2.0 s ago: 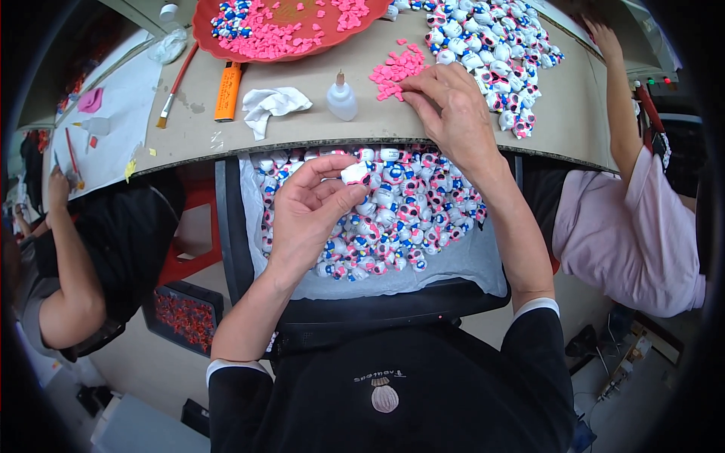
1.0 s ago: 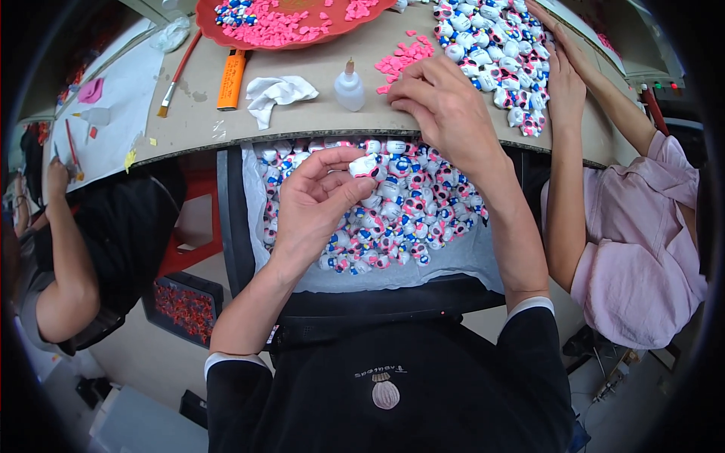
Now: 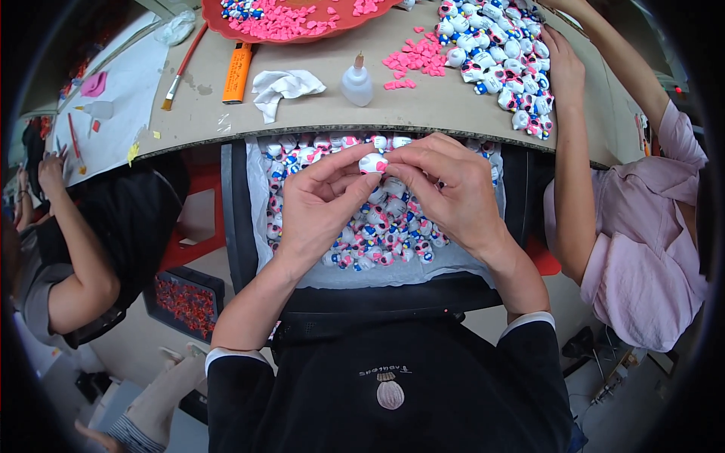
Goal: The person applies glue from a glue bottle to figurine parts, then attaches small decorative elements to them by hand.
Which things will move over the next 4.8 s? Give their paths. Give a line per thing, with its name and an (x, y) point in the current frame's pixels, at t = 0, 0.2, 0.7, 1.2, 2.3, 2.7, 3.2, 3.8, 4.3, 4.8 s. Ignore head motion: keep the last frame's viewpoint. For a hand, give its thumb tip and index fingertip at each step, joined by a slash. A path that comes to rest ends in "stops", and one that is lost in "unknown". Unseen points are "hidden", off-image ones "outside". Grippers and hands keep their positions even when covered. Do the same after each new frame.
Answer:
translucent glue bottle: (357, 85) (357, 85) (357, 85) (375, 87) (514, 53) (516, 49) (472, 176) (457, 197) (457, 197) (360, 91)
white, pink and blue figurine: hidden hidden hidden hidden (442, 72) (419, 77) (373, 156) (376, 163) (370, 157) (357, 165)
left hand: (373, 183)/(371, 146) (372, 183)/(372, 147) (341, 174)/(335, 146) (271, 50)/(279, 37) (441, 92)/(457, 73) (417, 85)/(429, 66) (366, 169)/(369, 134) (371, 174)/(375, 141) (366, 171)/(368, 137) (356, 176)/(356, 145)
right hand: (396, 171)/(392, 155) (394, 174)/(393, 161) (403, 140)/(411, 113) (364, 99)/(373, 73) (502, 45)/(506, 45) (498, 43)/(511, 36) (444, 192)/(469, 151) (427, 209)/(446, 176) (429, 208)/(449, 176) (355, 110)/(364, 76)

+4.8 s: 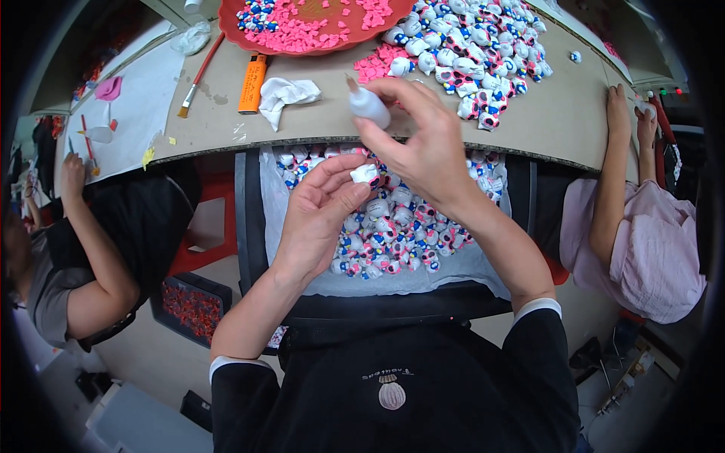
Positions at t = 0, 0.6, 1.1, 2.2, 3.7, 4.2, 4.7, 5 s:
translucent glue bottle: (368, 105) (342, 97) (342, 97) (342, 97) (494, 159) (446, 198) (448, 194) (444, 198)
white, pink and blue figurine: (365, 174) (371, 176) (375, 176) (382, 187) hidden hidden hidden hidden
white, pink and blue figurine: (408, 91) (408, 91) (408, 91) (408, 91) (382, 137) (362, 169) stops
small pink decorative piece: hidden hidden (408, 161) (389, 191) hidden hidden hidden hidden
left hand: (364, 185)/(364, 156) (369, 187)/(371, 160) (371, 187)/(373, 160) (385, 204)/(386, 172) (389, 151)/(389, 119) (367, 188)/(364, 151) stops
right hand: (363, 123)/(372, 91) (426, 108)/(428, 101) (418, 165)/(413, 152) (401, 196)/(401, 182) (471, 169)/(486, 133) (418, 214)/(432, 177) (422, 208)/(436, 176) (419, 211)/(430, 177)

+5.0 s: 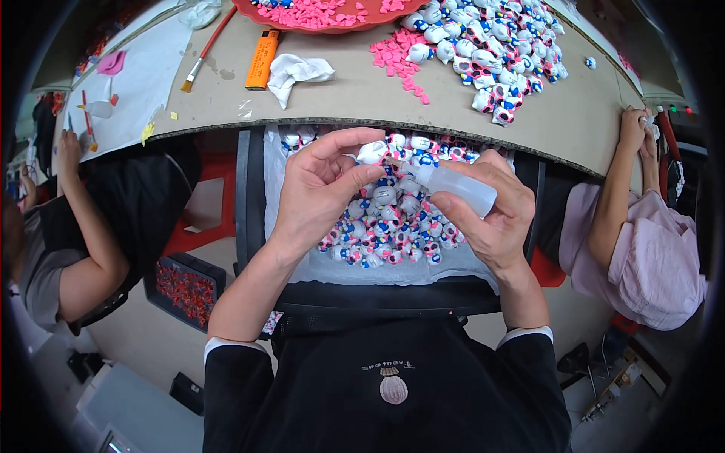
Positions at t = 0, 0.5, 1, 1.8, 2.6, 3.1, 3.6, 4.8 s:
translucent glue bottle: (458, 189) (455, 176) (409, 93) (351, 73) (351, 73) (351, 73) (354, 77) (510, 145)
small pink decorative piece: hidden hidden hidden (418, 101) (389, 156) (381, 163) hidden hidden
left hand: (380, 170)/(380, 131) (370, 164)/(368, 126) (365, 163)/(361, 127) (374, 163)/(370, 134) (383, 173)/(381, 137) (380, 174)/(380, 141) (380, 175)/(378, 159) (372, 136)/(371, 108)
right hand: (431, 201)/(445, 167) (427, 190)/(440, 155) (396, 109)/(406, 77) (429, 110)/(429, 105) (400, 159)/(399, 145) (394, 168)/(397, 157) (349, 88)/(364, 54) (499, 152)/(502, 123)

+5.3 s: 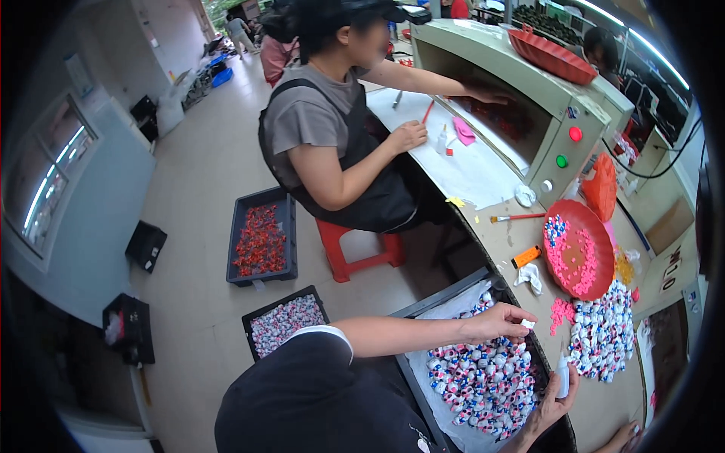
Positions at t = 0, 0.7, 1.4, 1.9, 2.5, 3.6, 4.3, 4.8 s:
translucent glue bottle: (563, 377) (549, 383) (534, 382) (534, 383) (550, 322) (544, 309) stops
white, pink and blue figurine: (527, 324) (525, 332) (520, 343) (519, 340) stops
small pink decorative piece: hidden hidden hidden hidden hidden (536, 339) (519, 350) (514, 347)
left hand: (526, 330)/(536, 320) (520, 337)/(530, 326) (516, 350)/(527, 339) (514, 346)/(524, 335) (510, 347)/(519, 337) (511, 345)/(519, 336) (509, 352)/(524, 339) (505, 350)/(520, 339)
right hand: (559, 376)/(569, 365) (538, 378)/(554, 369) (521, 377)/(538, 369) (521, 377)/(537, 370) (544, 324)/(558, 315) (538, 348)/(541, 341) (523, 355)/(525, 351) (517, 354)/(523, 349)

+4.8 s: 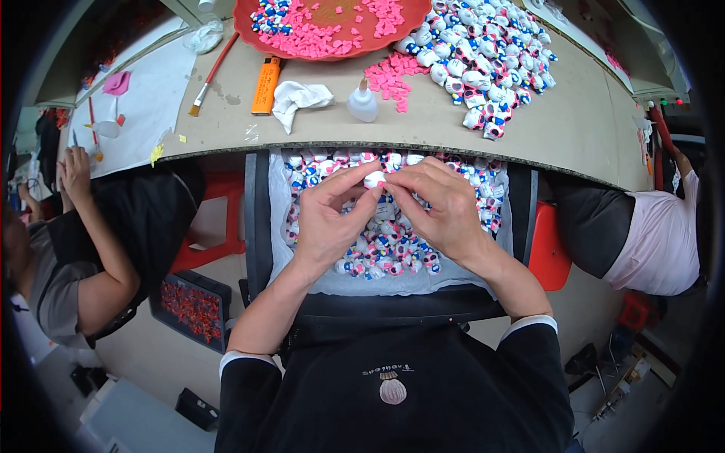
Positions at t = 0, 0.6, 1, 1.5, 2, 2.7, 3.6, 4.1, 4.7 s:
translucent glue bottle: (362, 103) (437, 98) (531, 135) (461, 201) (452, 199) (455, 198) (357, 109) (352, 101) (352, 101)
white, pink and blue figurine: hidden hidden (466, 118) (372, 168) (377, 171) (375, 169) (344, 177) (351, 167) (353, 172)
left hand: (378, 195)/(379, 163) (389, 190)/(387, 168) (466, 130)/(458, 108) (384, 184)/(374, 153) (387, 190)/(380, 156) (387, 188)/(378, 156) (353, 190)/(347, 165) (356, 179)/(351, 153) (357, 187)/(350, 160)
right hand: (394, 190)/(394, 178) (425, 118)/(437, 84) (521, 136)/(528, 119) (436, 213)/(449, 181) (430, 212)/(440, 181) (432, 211)/(445, 179) (349, 126)/(359, 94) (434, 116)/(433, 109) (408, 113)/(409, 108)

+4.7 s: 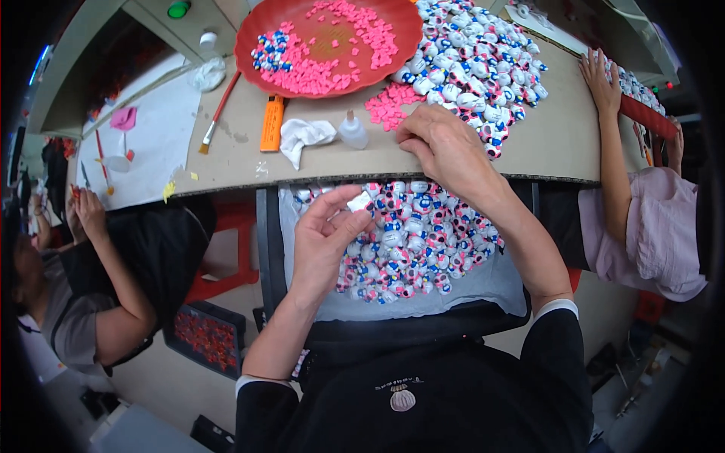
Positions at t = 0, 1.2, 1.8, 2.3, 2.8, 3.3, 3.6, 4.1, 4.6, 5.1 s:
white, pink and blue figurine: (360, 202) (375, 210) hidden hidden hidden hidden hidden hidden hidden hidden
small pink decorative piece: (398, 140) (380, 214) hidden hidden hidden hidden hidden hidden hidden hidden
left hand: (365, 215)/(357, 189) (380, 226)/(376, 195) (363, 218)/(363, 205) (241, 51)/(261, 49) unknown
right hand: (409, 140)/(409, 135) (394, 214)/(390, 205) (380, 169)/(385, 145) (430, 155)/(426, 150) (426, 160)/(423, 154) (426, 161)/(423, 155) (425, 161)/(423, 157) (426, 158)/(423, 155) (427, 156)/(423, 152) (437, 154)/(434, 150)

